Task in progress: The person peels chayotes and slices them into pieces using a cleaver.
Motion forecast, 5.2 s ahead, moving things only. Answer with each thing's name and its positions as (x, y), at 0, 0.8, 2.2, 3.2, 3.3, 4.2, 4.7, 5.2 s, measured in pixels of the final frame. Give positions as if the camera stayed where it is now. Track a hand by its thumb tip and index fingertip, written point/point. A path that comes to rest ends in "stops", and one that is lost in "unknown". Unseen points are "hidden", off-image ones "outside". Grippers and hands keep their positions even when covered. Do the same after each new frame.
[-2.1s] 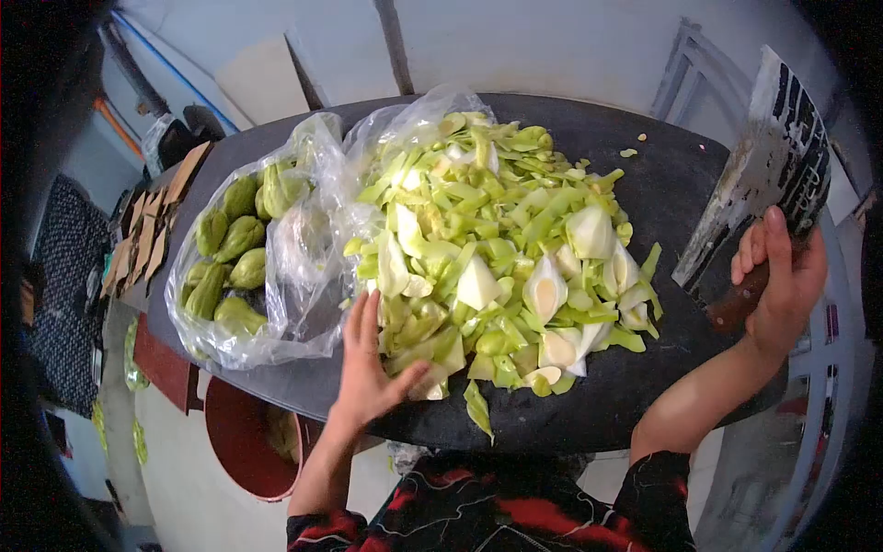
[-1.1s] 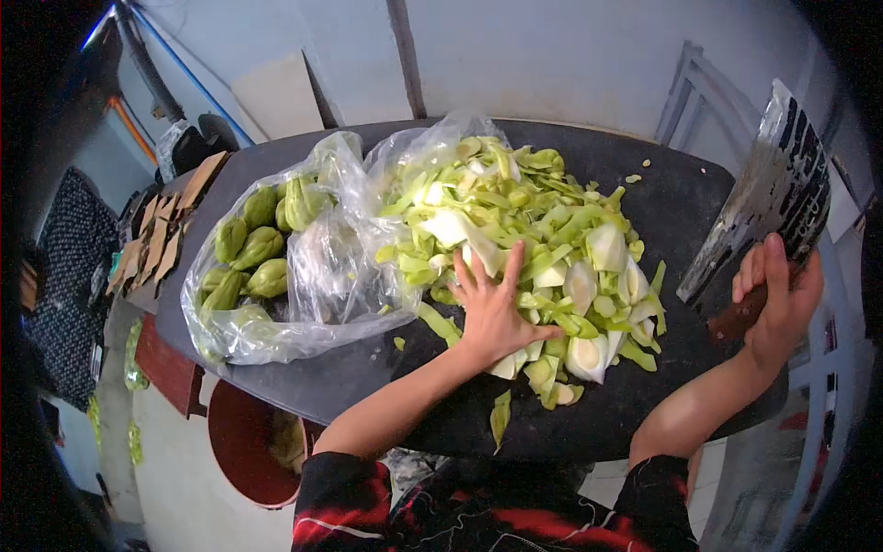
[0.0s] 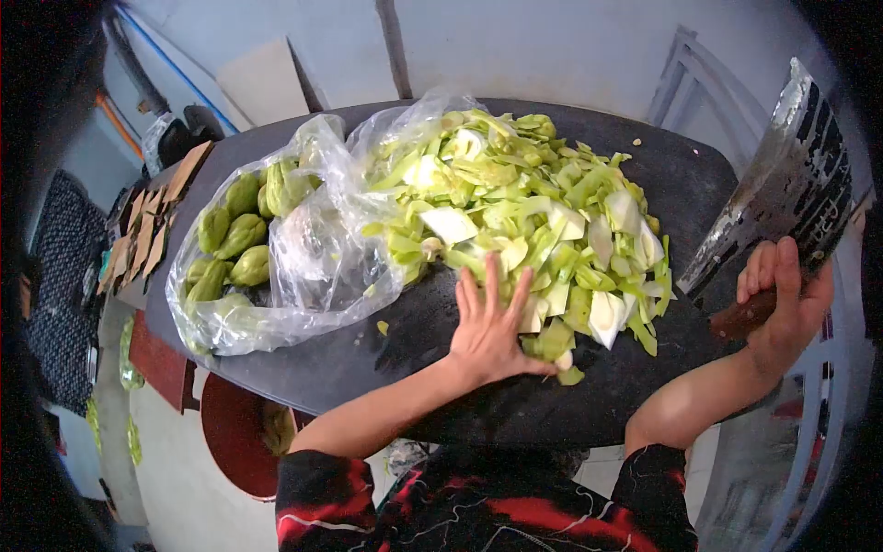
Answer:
cleaver with wooden handle: (775, 200) (809, 225) (842, 256) (743, 178) (740, 183) (444, 306) (531, 213) (515, 214)
pile of chayote peels and scraps: (524, 228) (535, 192) (531, 192) (535, 179) stops
green chayote: (237, 320) (237, 320) (237, 320) (241, 323) (248, 325) (455, 229) (445, 249) (414, 251)
left hand: (549, 367)/(527, 267) (624, 263)/(582, 183) (674, 248)/(650, 176) (244, 337)/(236, 304) (245, 337)/(245, 304) (463, 245)/(436, 201) (463, 267)/(446, 232) (375, 204)/(426, 204)
right hand: (785, 238)/(781, 242) (810, 266)/(805, 276) (843, 298)/(834, 307) (756, 223)/(765, 215) (756, 227)/(767, 215) (501, 322)/(487, 309) (559, 240)/(558, 233) (556, 262)/(562, 249)

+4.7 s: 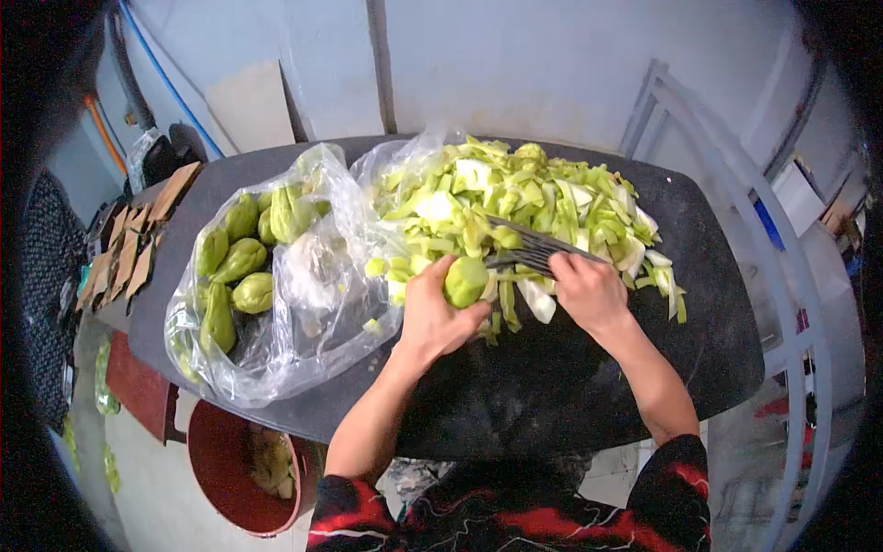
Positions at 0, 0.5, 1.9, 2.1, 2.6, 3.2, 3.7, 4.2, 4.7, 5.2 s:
cleaver with wooden handle: (535, 248) (525, 249) (518, 248) (513, 246) (481, 309) (533, 248) (526, 246) (457, 322) (489, 277) (496, 275)
green chayote: (465, 280) (433, 284) (458, 256) (484, 281) (476, 261) (486, 274) (456, 273) (449, 267) (448, 281) (456, 290)
left hand: (481, 295)/(464, 265) (399, 238)/(441, 239) (441, 274)/(418, 217) (493, 311)/(480, 253) (487, 296)/(465, 246) (494, 309)/(477, 245) (429, 257)/(458, 256) (427, 255)/(465, 255) (422, 252)/(454, 255) (426, 255)/(460, 259)
right hand: (559, 270)/(559, 264) (560, 288)/(565, 277) (550, 277)/(554, 267) (544, 276)/(551, 270) (520, 319)/(521, 310) (566, 258)/(566, 250) (555, 278)/(562, 267) (498, 324)/(497, 319) (525, 289)/(529, 290) (522, 289)/(526, 287)

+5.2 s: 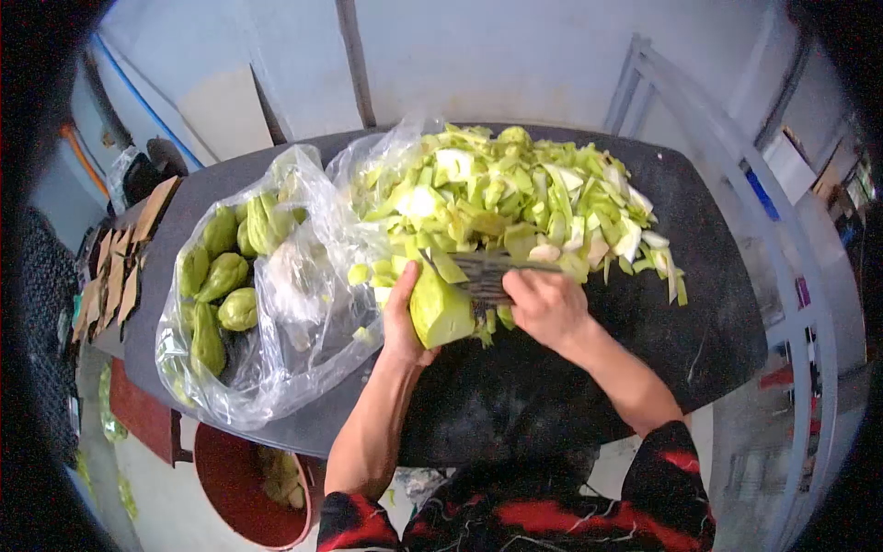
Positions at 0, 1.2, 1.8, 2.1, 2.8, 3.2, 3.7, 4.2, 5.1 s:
cleaver with wooden handle: (483, 277) (444, 342) (461, 310) (476, 294) (481, 259) (450, 342) (477, 286) (483, 271) (452, 339)
green chayote: (439, 304) (431, 286) (425, 274) (432, 299) (435, 296) (423, 286) (417, 296) (429, 301) (426, 284)
left hand: (406, 262)/(444, 262) (393, 265)/(449, 268) (390, 269)/(436, 261) (382, 274)/(425, 257) (392, 272)/(443, 259) (386, 269)/(443, 262) (378, 274)/(417, 252) (389, 283)/(430, 258) (386, 273)/(443, 252)
right hand: (511, 290)/(515, 288) (483, 344)/(486, 344) (499, 321)/(501, 314) (501, 307)/(500, 302) (520, 288)/(523, 280) (491, 348)/(494, 345) (508, 296)/(510, 293) (512, 284)/(515, 283) (492, 344)/(493, 336)

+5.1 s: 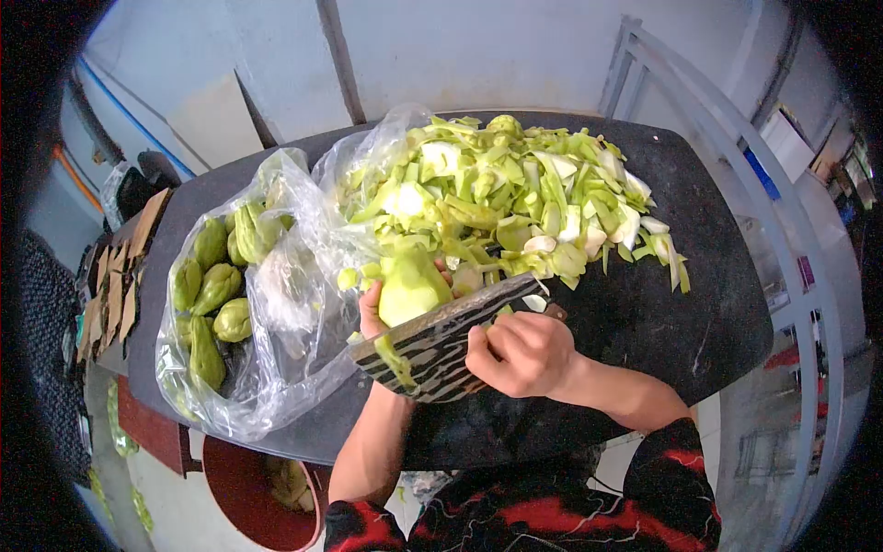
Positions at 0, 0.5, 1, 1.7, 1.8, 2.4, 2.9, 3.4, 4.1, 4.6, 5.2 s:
cleaver with wooden handle: (441, 345) (454, 308) (457, 303) (447, 346) (446, 344) (469, 282) (497, 246) (444, 335) (471, 268) (478, 243) (438, 342)
green chayote: (413, 288) (409, 285) (411, 294) (416, 286) (415, 285) (421, 312) (426, 301) (418, 282) (427, 302) (412, 284) (412, 286)
left hand: (370, 280)/(429, 254) (375, 290)/(415, 258) (378, 294)/(414, 263) (375, 285)/(422, 257) (376, 286)/(426, 255) (386, 292)/(415, 266) (385, 292)/(430, 257) (385, 278)/(433, 259) (395, 285)/(426, 265) (372, 271)/(414, 249) (374, 281)/(422, 269)
right hand: (484, 348)/(484, 340) (496, 318)/(498, 315) (495, 309)/(500, 307) (491, 345)/(493, 344) (487, 344)/(492, 344) (498, 297)/(501, 294) (528, 257)/(530, 252) (488, 335)/(485, 330) (500, 284)/(505, 282) (523, 264)/(526, 260) (481, 343)/(483, 342)

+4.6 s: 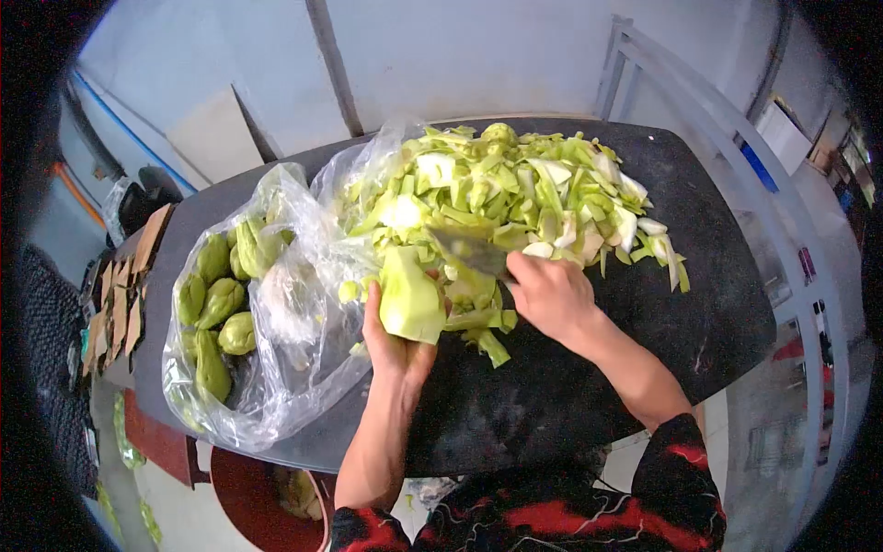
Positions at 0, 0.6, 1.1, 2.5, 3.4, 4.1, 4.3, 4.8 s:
cleaver with wooden handle: (473, 253) (435, 351) (465, 287) (458, 309) (473, 257) (441, 349) (456, 307) (462, 291)
green chayote: (410, 295) (410, 297) (416, 317) (406, 309) (406, 300) (409, 303) (403, 306) (416, 315)
left hand: (370, 283)/(411, 260) (372, 293)/(419, 280) (382, 300)/(415, 278) (368, 291)/(403, 269) (353, 285)/(408, 268) (373, 286)/(420, 277) (367, 286)/(402, 270) (380, 292)/(417, 270)
right hand: (518, 272)/(521, 268) (477, 351)/(479, 350) (494, 298)/(499, 296) (496, 316)/(497, 313) (516, 284)/(518, 270) (480, 346)/(484, 346) (494, 314)/(498, 307) (501, 303)/(503, 301)

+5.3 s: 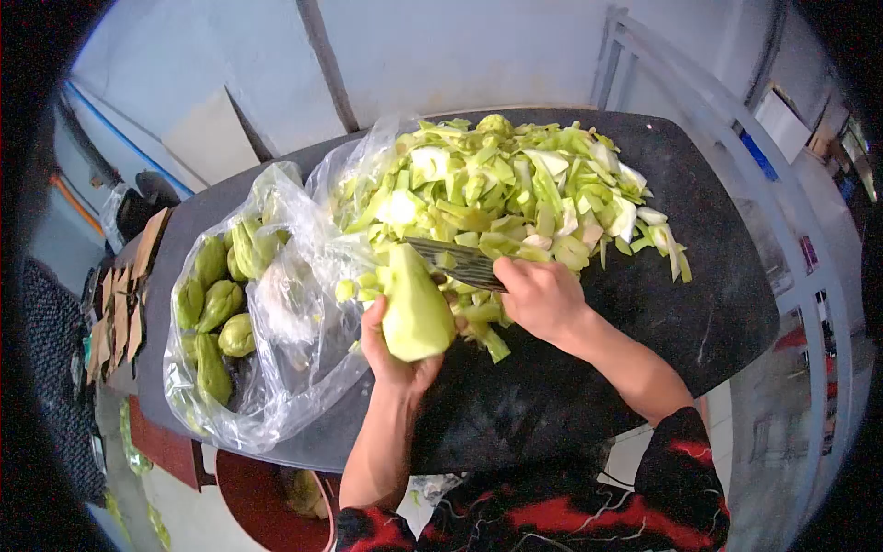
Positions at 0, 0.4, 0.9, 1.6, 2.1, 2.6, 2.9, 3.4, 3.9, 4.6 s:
cleaver with wooden handle: (459, 264) (438, 355) (463, 288) (475, 252) (445, 340) (442, 345) (449, 325) (466, 290) (451, 312) (448, 331)
green chayote: (415, 306) (403, 300) (402, 308) (423, 304) (403, 295) (402, 297) (400, 291) (409, 306) (401, 284) (406, 283)
left hand: (377, 298)/(421, 269) (364, 289)/(419, 271) (363, 292)/(406, 266) (380, 303)/(432, 272) (369, 286)/(409, 268) (369, 288)/(413, 270) (364, 288)/(404, 267) (372, 297)/(413, 267) (359, 284)/(397, 262) (378, 295)/(413, 273)
right hand: (507, 279)/(507, 276) (481, 349)/(483, 345) (502, 296)/(506, 294) (512, 269)/(513, 264) (489, 341)/(488, 333) (485, 337)/(487, 333) (493, 327)/(495, 321) (502, 298)/(503, 291) (497, 317)/(498, 311) (493, 327)/(495, 321)

